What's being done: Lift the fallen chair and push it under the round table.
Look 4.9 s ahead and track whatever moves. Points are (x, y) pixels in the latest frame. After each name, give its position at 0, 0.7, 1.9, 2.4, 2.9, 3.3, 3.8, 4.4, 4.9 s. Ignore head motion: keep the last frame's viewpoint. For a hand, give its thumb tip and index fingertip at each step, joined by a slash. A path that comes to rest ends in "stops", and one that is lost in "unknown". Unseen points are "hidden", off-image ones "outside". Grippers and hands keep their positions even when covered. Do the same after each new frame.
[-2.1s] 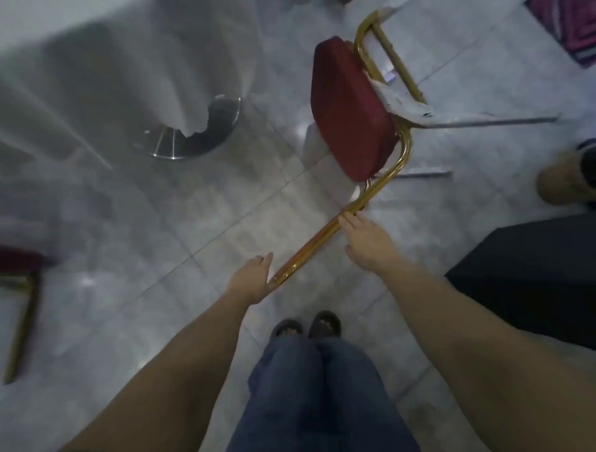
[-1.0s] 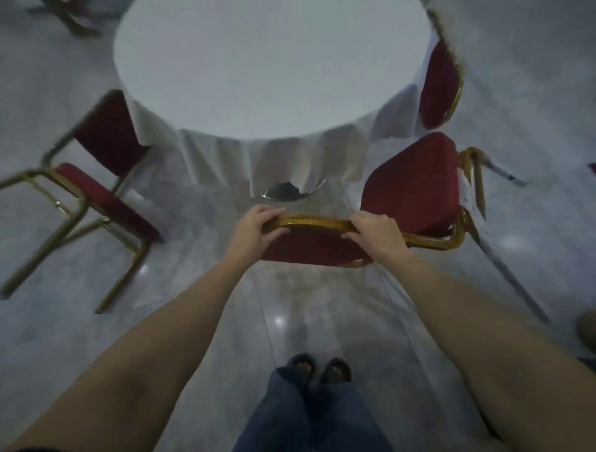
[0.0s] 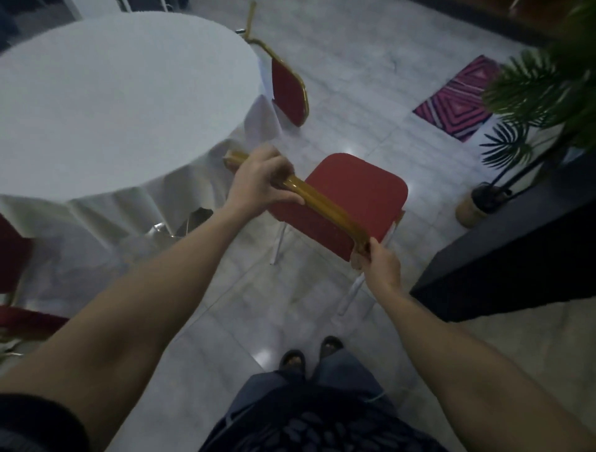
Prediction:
red chair with gold frame and white-wrapped legs: (335, 205) (335, 214) (287, 249) (267, 238) (252, 222) (235, 218) (241, 214) (240, 215) (242, 222)
left hand: (306, 199)/(288, 178) (271, 191)/(265, 177) (333, 302)/(317, 283) (293, 283)/(289, 259) (254, 252)/(246, 219) (230, 236)/(212, 208) (242, 211)/(235, 210) (245, 209)/(233, 210) (248, 170)/(236, 182)
right hand: (359, 251)/(361, 250) (323, 273)/(349, 237) (398, 245)/(394, 213) (369, 219)/(359, 187) (334, 193)/(320, 157) (312, 186)/(299, 152) (325, 191)/(310, 147) (315, 199)/(312, 145) (317, 159)/(312, 139)

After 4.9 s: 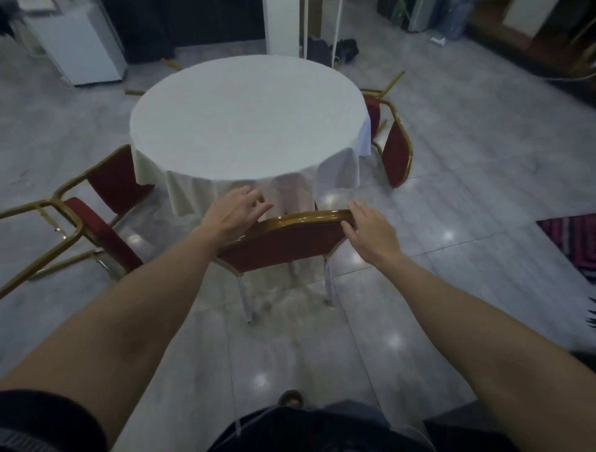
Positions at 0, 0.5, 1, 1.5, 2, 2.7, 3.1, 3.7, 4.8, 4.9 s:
red chair with gold frame and white-wrapped legs: (284, 245) (312, 233) stops
red chair with gold frame: (386, 133) (386, 133) (386, 133) (386, 133) (386, 133) (379, 115) (384, 107) (405, 80) (429, 71) (429, 72)
left hand: (268, 202)/(259, 207) (356, 142)/(348, 128) (410, 110)/(398, 101) (408, 97)/(395, 96) (401, 109)/(389, 110) (414, 149)/(404, 151) (415, 131)/(411, 133) (425, 60)/(414, 64) (446, 40)/(435, 39) (448, 40)/(438, 40)
right hand: (343, 220)/(351, 201) (424, 162)/(444, 145) (467, 123)/(478, 111) (451, 101)/(453, 93) (432, 97)/(424, 93) (411, 130)/(400, 126) (414, 118)/(402, 115) (438, 46)/(431, 45) (476, 55)/(471, 41) (477, 59)/(474, 40)

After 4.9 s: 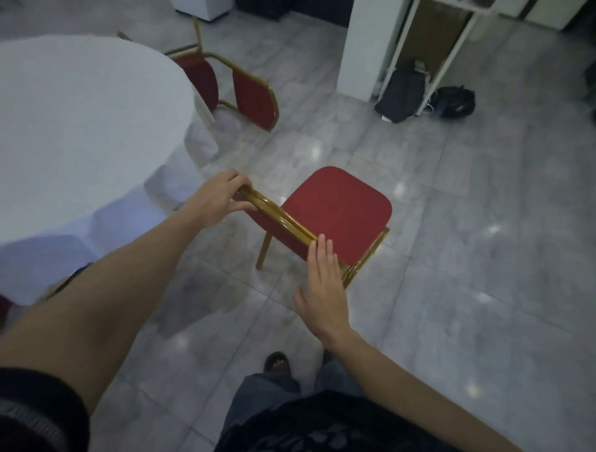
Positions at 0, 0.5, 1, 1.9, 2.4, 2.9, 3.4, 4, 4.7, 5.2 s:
red chair with gold frame: (319, 222) (295, 219) (299, 243) (306, 263) (269, 244) (232, 226) (217, 222) (214, 227) (212, 227) (203, 216)
left hand: (256, 206)/(249, 192) (296, 241)/(264, 232) (368, 273)/(339, 259) (423, 298)/(395, 286) (367, 266)/(325, 248) (296, 235)/(251, 211) (264, 219)/(222, 202) (228, 212)/(214, 211) (228, 214)/(214, 210) (235, 170)/(215, 176)
right hand: (299, 280)/(317, 241) (360, 276)/(358, 234) (406, 264)/(406, 218) (435, 260)/(421, 215) (385, 226)/(362, 183) (323, 196)/(300, 155) (299, 185)/(271, 150) (269, 158)/(268, 154) (271, 158)/(271, 154) (286, 139)/(272, 129)

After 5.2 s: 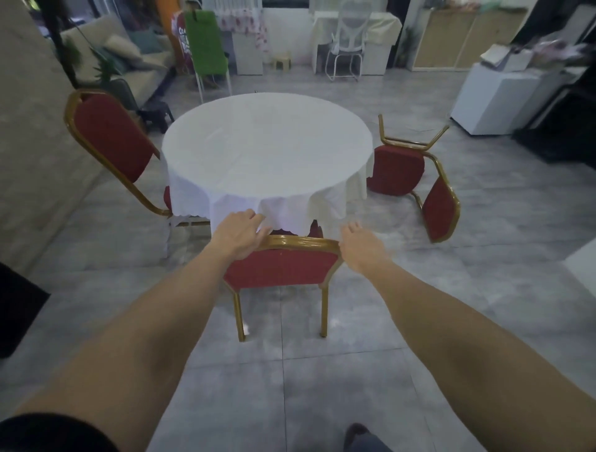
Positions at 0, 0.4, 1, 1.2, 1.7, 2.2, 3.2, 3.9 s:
red chair with gold frame: (415, 179) (415, 179) (415, 179) (415, 179) (415, 179) (415, 179) (421, 167) (431, 151)
left hand: (266, 224)/(260, 219) (362, 199)/(354, 185) (455, 170)/(442, 161) (455, 158)/(442, 151) (451, 144)/(439, 141) (456, 169)/(441, 171) (465, 197)/(460, 199) (485, 111)/(472, 110)
right hand: (345, 239)/(345, 224) (424, 216)/(437, 196) (511, 183)/(521, 169) (507, 172)/(516, 159) (496, 147)/(498, 139) (472, 156)/(462, 153) (467, 181)/(453, 173) (489, 112)/(484, 114)

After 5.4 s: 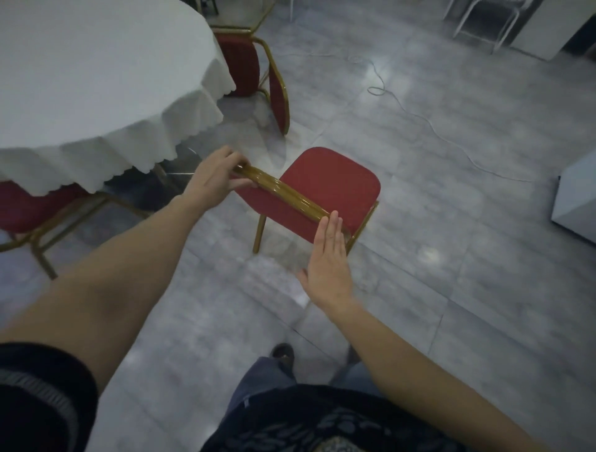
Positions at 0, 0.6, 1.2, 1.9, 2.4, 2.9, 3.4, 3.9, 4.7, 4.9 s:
red chair with gold frame: (312, 198) (300, 202) (291, 208) (246, 173) (231, 159) (219, 152) (216, 160) (209, 163) stops
left hand: (254, 183)/(245, 168) (323, 211)/(303, 200) (324, 251)/(327, 216) (262, 180)/(264, 155) (248, 143)/(236, 116) (248, 126)/(222, 101) (231, 113)/(216, 119) (218, 114)/(202, 119) (245, 55)/(226, 68) (266, 35)/(243, 38)
right hand: (299, 266)/(330, 219) (388, 234)/(398, 187) (389, 211)/(390, 166) (328, 151)/(319, 110) (304, 119)/(289, 78) (289, 94)/(268, 66) (271, 84)/(274, 80) (264, 86)/(266, 83) (282, 58)/(276, 38) (303, 38)/(301, 13)

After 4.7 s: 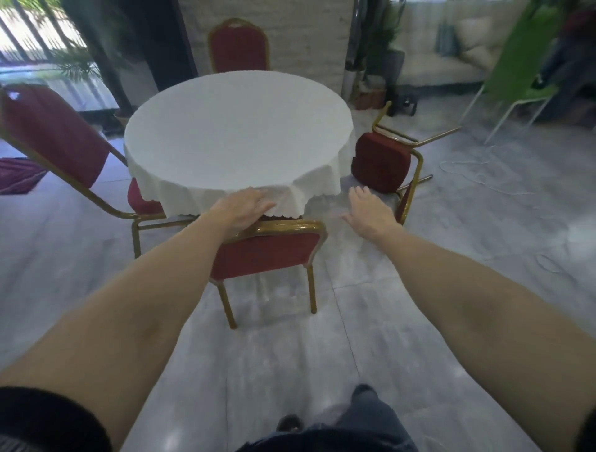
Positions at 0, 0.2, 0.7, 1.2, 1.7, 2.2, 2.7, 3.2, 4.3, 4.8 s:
red chair with gold frame: (391, 168) (391, 168) (391, 168) (391, 168) (391, 168) (399, 171) (406, 150) (420, 137) (441, 143) (425, 142)
left hand: (275, 201)/(266, 197) (328, 186)/(314, 176) (427, 166)/(412, 152) (432, 160)/(417, 156) (415, 184)/(401, 181) (410, 214)/(404, 214) (430, 154)/(422, 151) (452, 90)/(438, 90) (468, 105)/(457, 101) (493, 104)/(478, 107)
right hand: (343, 211)/(354, 188) (391, 200)/(408, 174) (487, 175)/(501, 156) (477, 164)/(480, 153) (436, 167)/(427, 160) (422, 193)/(413, 185) (433, 148)/(430, 146) (479, 102)/(478, 101) (513, 127)/(521, 102) (523, 108)/(521, 85)

